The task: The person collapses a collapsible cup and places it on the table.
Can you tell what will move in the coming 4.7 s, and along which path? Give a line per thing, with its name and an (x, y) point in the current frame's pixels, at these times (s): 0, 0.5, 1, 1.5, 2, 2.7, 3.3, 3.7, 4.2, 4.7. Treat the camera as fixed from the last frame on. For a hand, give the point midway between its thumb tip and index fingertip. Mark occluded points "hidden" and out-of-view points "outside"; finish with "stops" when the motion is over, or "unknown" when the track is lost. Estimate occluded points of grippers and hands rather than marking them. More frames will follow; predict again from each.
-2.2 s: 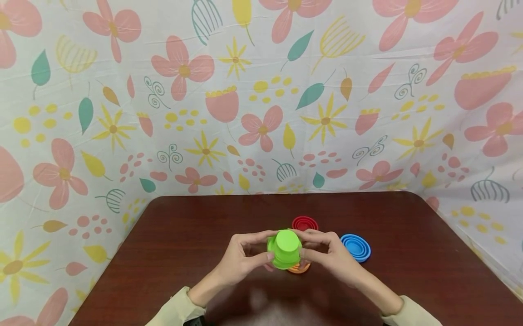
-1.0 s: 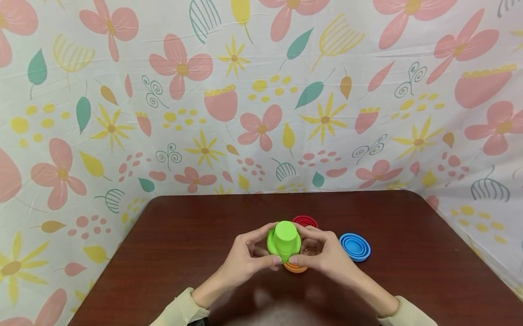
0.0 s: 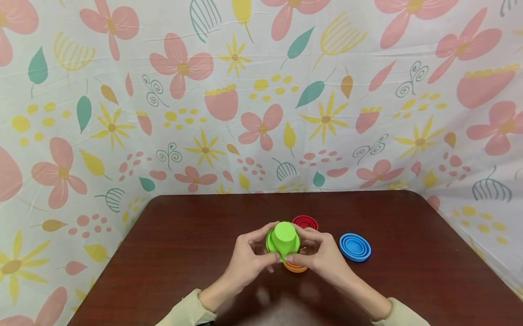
green collapsible cup: (283, 241) (284, 239) (286, 239) (285, 242) (284, 242) (284, 244) (284, 249) stops
right hand: (295, 239) (296, 238) (296, 238) (296, 240) (298, 240) (303, 230) (301, 235) (301, 236) (298, 239) (296, 238)

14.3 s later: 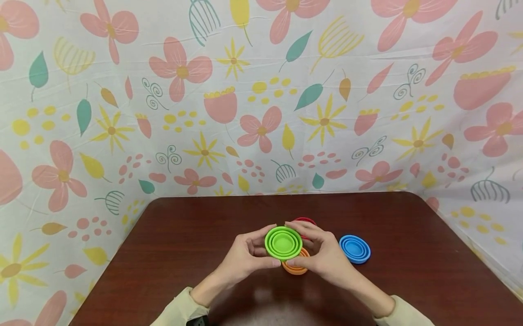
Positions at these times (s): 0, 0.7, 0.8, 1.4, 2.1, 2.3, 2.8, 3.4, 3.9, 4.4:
green collapsible cup: (284, 243) (279, 244) (277, 244) (263, 241) (253, 230) (254, 232) stops
left hand: (288, 242) (284, 244) (283, 244) (269, 241) (252, 232) (250, 232) unknown
right hand: (294, 240) (289, 242) (287, 242) (273, 239) (262, 230) (262, 231) (262, 233) (265, 233) (266, 233) (268, 229)

